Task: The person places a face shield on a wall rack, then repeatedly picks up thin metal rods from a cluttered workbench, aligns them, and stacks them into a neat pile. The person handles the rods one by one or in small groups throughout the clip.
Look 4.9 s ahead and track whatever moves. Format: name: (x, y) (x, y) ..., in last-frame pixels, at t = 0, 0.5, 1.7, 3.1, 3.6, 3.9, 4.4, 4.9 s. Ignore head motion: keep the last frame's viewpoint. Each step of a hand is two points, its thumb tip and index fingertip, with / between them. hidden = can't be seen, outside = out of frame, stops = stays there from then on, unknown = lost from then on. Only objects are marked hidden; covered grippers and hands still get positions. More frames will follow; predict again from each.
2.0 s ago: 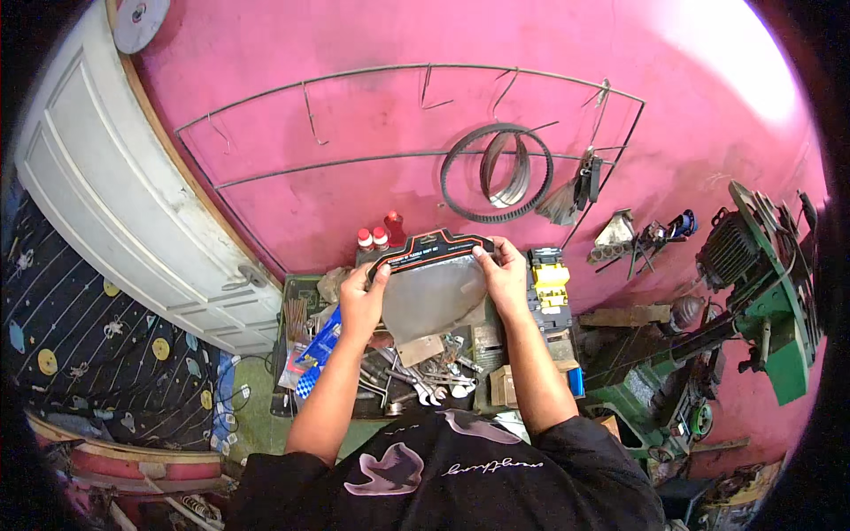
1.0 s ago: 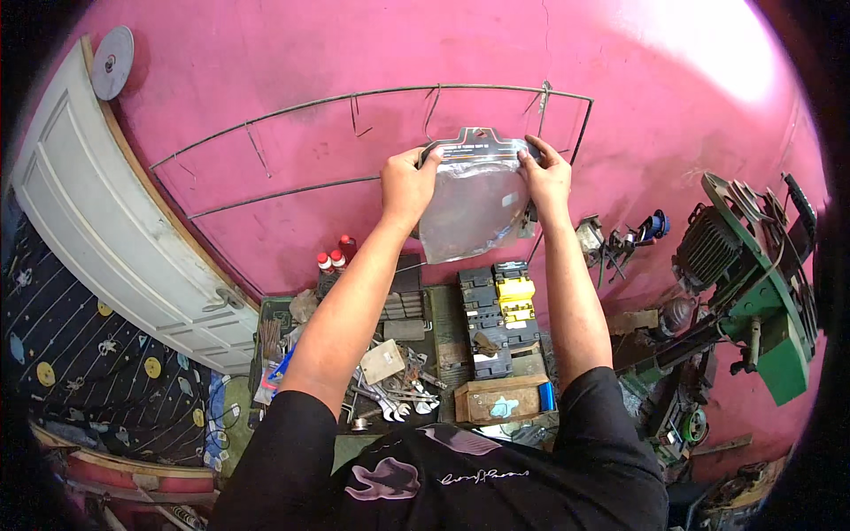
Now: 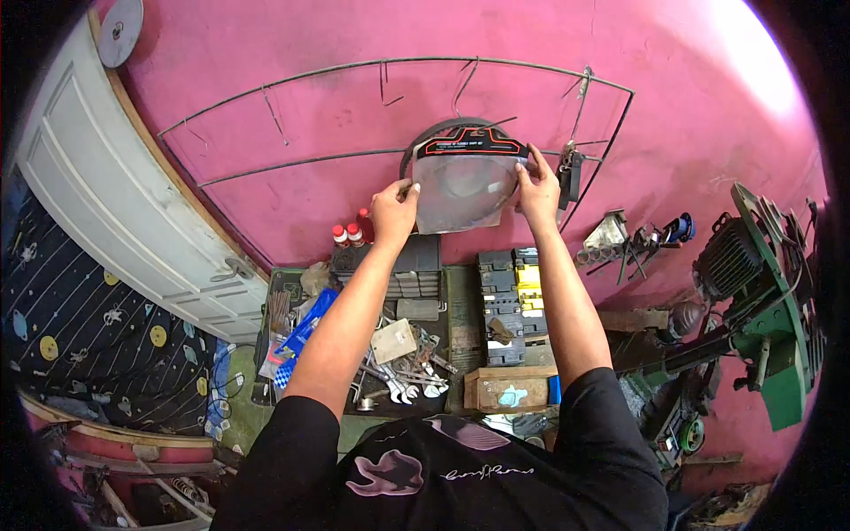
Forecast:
U-shaped metal band: hidden hidden hidden (441, 251) (504, 85) (473, 122) (478, 128) (478, 128)
left hand: (416, 187)/(408, 181) (432, 171)/(418, 159) (354, 354)/(344, 345) (403, 326)/(392, 318) (450, 180)/(438, 176) (436, 214)/(426, 208) (378, 341)/(365, 330) (346, 377)/(337, 388)
right hand: (518, 165)/(532, 144) (523, 155)/(533, 151) (423, 356)/(422, 343) (492, 298)/(496, 301) (548, 151)/(558, 157) (524, 177)/(533, 179) (481, 243)/(489, 225) (380, 329)/(377, 318)

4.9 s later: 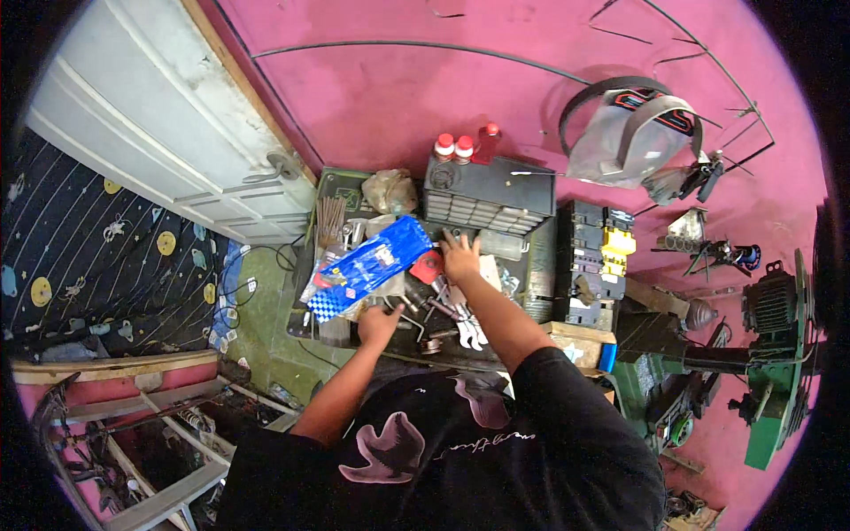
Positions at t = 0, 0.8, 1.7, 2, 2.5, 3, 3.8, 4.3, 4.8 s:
U-shaped metal band: hidden (499, 257) (670, 90) (658, 84) (659, 94) stops
blue packet with checkered end: (371, 267) (371, 267) (371, 267) (371, 267) (371, 267) (358, 248) (387, 278) (396, 276) (396, 276)
small red and black blister pack: hidden (346, 290) (346, 290) (346, 290) (346, 290) (346, 290) (346, 290) (350, 271) (354, 276)
left hand: (402, 306)/(387, 316) (437, 296)/(426, 288) (598, 151)/(594, 119) (576, 166)/(579, 134) (398, 303)/(392, 288) (328, 288)/(306, 283) (369, 307)/(348, 308) (364, 297)/(356, 288) (343, 236)/(317, 228)
right hand: (447, 255)/(443, 241) (533, 304)/(539, 300) (684, 170)/(690, 166) (680, 173)/(688, 164) (536, 291)/(541, 273) (453, 328)/(452, 309) (454, 332)/(452, 312) (372, 308)/(363, 279) (376, 314)/(364, 294)

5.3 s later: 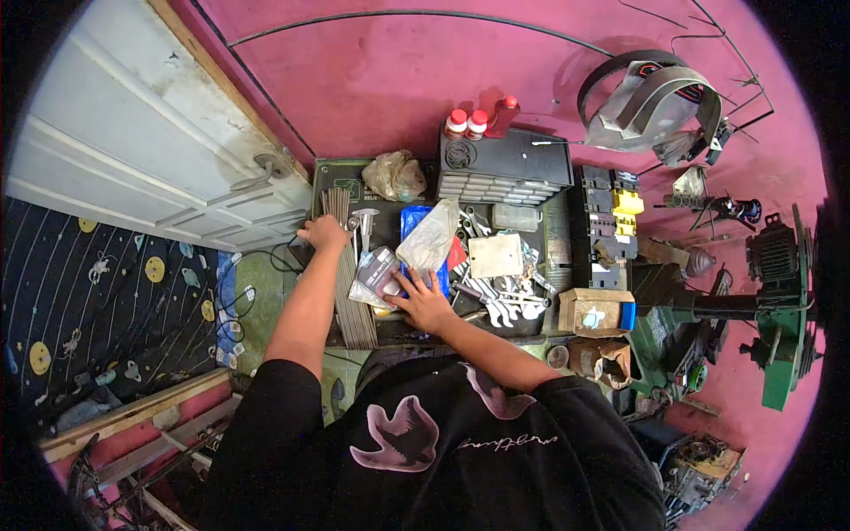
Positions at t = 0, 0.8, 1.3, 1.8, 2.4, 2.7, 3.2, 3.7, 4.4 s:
bundle of thin brown metal rods: (335, 214) (324, 211) (449, 311) (454, 314) (450, 316) (453, 316) stops
left hand: (348, 237)/(329, 226) (334, 227)/(320, 223) (433, 333)/(427, 311) (437, 330)/(437, 307) (434, 328)/(432, 310) (437, 326)/(436, 308) (437, 320)/(440, 301) (436, 313)/(434, 307) (441, 321)/(450, 291)
right hand: (406, 313)/(385, 297) (406, 319)/(385, 295) (473, 297)/(450, 275) (472, 308)/(456, 295) (465, 310)/(460, 302) (467, 312)/(459, 300) (472, 316)/(457, 299) (468, 312)/(459, 296) (471, 296)/(467, 279)

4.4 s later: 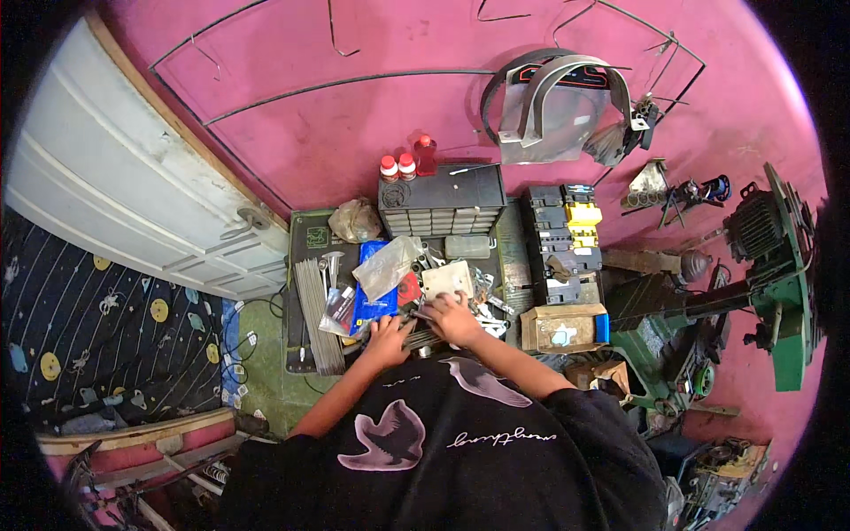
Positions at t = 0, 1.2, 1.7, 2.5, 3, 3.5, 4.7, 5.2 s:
left hand: (407, 350)/(413, 321) (389, 198)/(385, 198) (395, 213)/(389, 207) (395, 375)/(400, 365) (420, 367)/(421, 352) (423, 368)/(420, 352) (410, 343)/(403, 327) (413, 355)/(411, 347)
right hand: (431, 324)/(425, 309) (406, 196)/(408, 190) (402, 197)/(402, 188) (454, 332)/(454, 334) (438, 350)/(440, 346) (465, 358)/(467, 356) (476, 361)/(480, 354) (439, 343)/(439, 339)

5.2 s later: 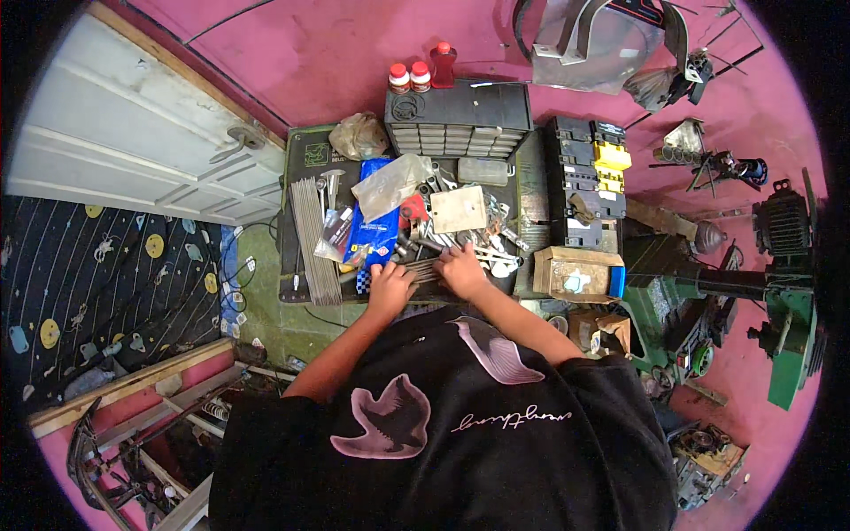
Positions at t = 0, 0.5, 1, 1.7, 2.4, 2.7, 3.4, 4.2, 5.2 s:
small dirty brown rag: (580, 208) (580, 208) (580, 208) (577, 209) (463, 240) (490, 228) (463, 251) (455, 261) (458, 281)
single thin metal rod: hidden hidden hidden (425, 238) (460, 243) (466, 257) (459, 236) (428, 245) (421, 244)
left hand: (416, 285)/(414, 276) (417, 284)/(417, 275) (422, 279)/(420, 276) (417, 265)/(417, 259) (453, 263)/(455, 265) (456, 272)/(457, 273) (449, 267)/(450, 270) (430, 251)/(431, 237) (397, 226)/(401, 235)
right hand: (444, 273)/(445, 269) (444, 275)/(443, 270) (468, 270)/(465, 260) (575, 218)/(579, 213) (460, 242)/(456, 238) (481, 231)/(475, 226) (453, 252)/(447, 251) (445, 265)/(447, 253) (463, 284)/(449, 273)

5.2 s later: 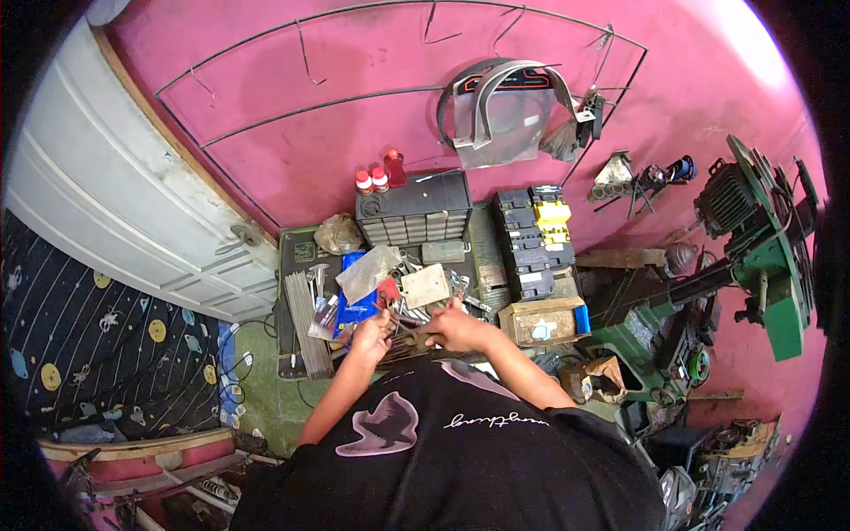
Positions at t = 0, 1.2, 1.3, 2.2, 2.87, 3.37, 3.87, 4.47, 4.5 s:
small dirty brown rag: (425, 337) (529, 270) stops
single thin metal rod: (396, 319) (441, 338) (454, 344) (471, 352) (472, 353) (460, 351) (453, 345) stops
left hand: (374, 305)/(378, 313) (428, 341)/(426, 338) (435, 348)/(433, 345) (448, 357)/(445, 357) (454, 360)/(452, 357) (452, 357)/(450, 351) (442, 350)/(441, 345) stops
right hand: (433, 344)/(421, 336) (461, 342)/(460, 335) (471, 348)/(471, 342) (493, 350)/(494, 349) (497, 349)/(495, 344) (468, 352)/(469, 350) (479, 340)/(464, 339) (465, 352)/(466, 346) (466, 352)/(466, 347)

